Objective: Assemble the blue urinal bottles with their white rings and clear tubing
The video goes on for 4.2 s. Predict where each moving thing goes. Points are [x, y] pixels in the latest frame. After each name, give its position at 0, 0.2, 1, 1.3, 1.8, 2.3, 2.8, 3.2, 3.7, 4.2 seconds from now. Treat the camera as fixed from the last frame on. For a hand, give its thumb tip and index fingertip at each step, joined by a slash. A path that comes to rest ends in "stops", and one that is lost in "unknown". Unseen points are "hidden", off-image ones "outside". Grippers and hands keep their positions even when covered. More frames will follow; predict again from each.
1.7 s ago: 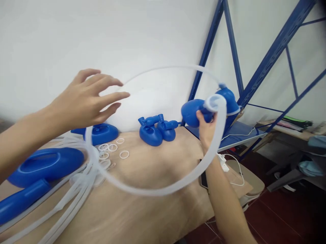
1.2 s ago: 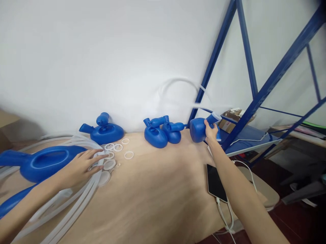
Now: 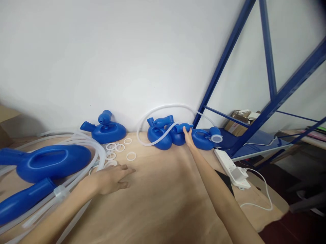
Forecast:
blue urinal bottle: [178, 136] [178, 136] [177, 164] [172, 172] [161, 175] [154, 180] [160, 191] [164, 197] [180, 194] [197, 191]
blue funnel attachment: [184, 128] [184, 127] [182, 146] [178, 155] [169, 156] [163, 159] [168, 168] [169, 172] [184, 175] [178, 175]
white ring: [131, 157] [131, 157] [131, 157] [131, 158] [137, 146] [146, 153] [151, 168] [155, 178] [180, 193] [175, 191]
white ring: hidden hidden hidden hidden hidden hidden hidden hidden [116, 163] [124, 168]
left hand: [129, 184]/[135, 171] [138, 183]/[142, 167] [133, 167]/[135, 160] [133, 163]/[133, 162] [142, 146]/[142, 142] [148, 156]/[145, 153] [155, 179]/[154, 160] [139, 191]/[148, 165] [111, 174]/[116, 164] [123, 170]/[129, 167]

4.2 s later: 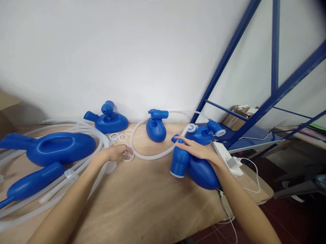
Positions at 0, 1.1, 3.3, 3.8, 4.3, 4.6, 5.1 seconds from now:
blue urinal bottle: [200, 169] [169, 178] [169, 173] [164, 167] [163, 167] [168, 169] [172, 168]
blue funnel attachment: [180, 160] [188, 173] [181, 156] [175, 152] [176, 154] stops
white ring: [177, 174] [195, 194] [181, 166] [173, 161] [176, 165] [181, 163] hidden
white ring: [128, 156] [135, 145] [147, 161] [138, 153] [137, 153] [139, 149] [140, 152]
clear cap with strap: [110, 167] [110, 167] [110, 167] [112, 169] [119, 179] [154, 172] [177, 161]
left hand: [127, 157]/[132, 155] [134, 148]/[132, 143] [155, 162]/[158, 150] [112, 171]/[114, 162] [114, 186]/[125, 176] [146, 183]/[154, 164] [175, 169]/[172, 159]
right hand: [175, 143]/[173, 139] [184, 150]/[157, 155] [184, 137]/[182, 146] [181, 134]/[174, 142] [181, 139]/[174, 142] [182, 137]/[170, 146] [182, 140]/[178, 147]

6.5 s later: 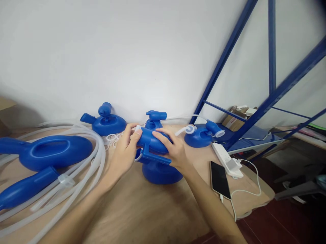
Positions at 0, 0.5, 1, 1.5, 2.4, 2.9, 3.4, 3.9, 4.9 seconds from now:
blue funnel attachment: [154, 142] [152, 137] [155, 142] [150, 142] [157, 146] [158, 148] [161, 150] [160, 151] [156, 154]
clear cap with strap: [137, 133] [135, 131] [136, 135] [138, 139] [147, 141] [147, 145] [150, 148] [148, 149] [142, 155]
right hand: [150, 155]/[151, 134] [146, 151]/[148, 130] [146, 152]/[144, 139] [146, 150]/[141, 141] [154, 139]/[149, 134] [156, 143]/[154, 145] [153, 148]/[155, 145] [154, 148]/[158, 149] [153, 153]/[156, 156]

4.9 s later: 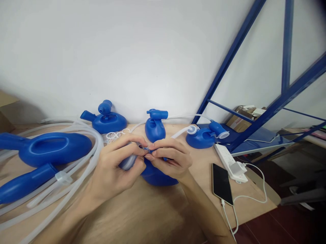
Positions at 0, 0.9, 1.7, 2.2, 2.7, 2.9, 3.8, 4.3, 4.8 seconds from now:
blue urinal bottle: [159, 175] [159, 175] [168, 175] [165, 173] [160, 175] [158, 176] [161, 172] stops
blue funnel attachment: [147, 159] [152, 158] [181, 156] [176, 157] stops
clear cap with strap: [128, 161] [134, 156] [182, 175] [177, 175] stops
clear cap with strap: hidden hidden [127, 160] [131, 157] [116, 149] [117, 150] [123, 156] stops
clear tube with connector cap: [63, 178] [63, 178] [63, 178] [63, 178] [63, 178] [63, 178] [51, 158] [44, 146] [48, 110]
left hand: [139, 151]/[145, 158] [146, 160]/[148, 146] [158, 169]/[173, 165] [129, 168]/[130, 155] [118, 159]/[120, 148] [123, 156]/[124, 146] unknown
right hand: [148, 155]/[151, 159] [171, 157]/[167, 143] [180, 162]/[178, 152] [183, 162]/[180, 153] [177, 164]/[174, 156] [177, 165]/[172, 156] [181, 163]/[178, 155] stops

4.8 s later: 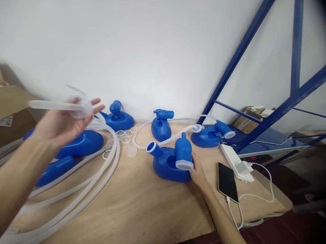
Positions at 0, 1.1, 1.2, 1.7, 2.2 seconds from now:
clear tube with connector cap: [80, 108] [153, 144] [153, 144] [152, 145] [148, 145]
left hand: [81, 98]/[92, 97] [156, 152]/[154, 137] [155, 151]/[156, 137] [156, 153]/[159, 139] [162, 151]/[159, 150]

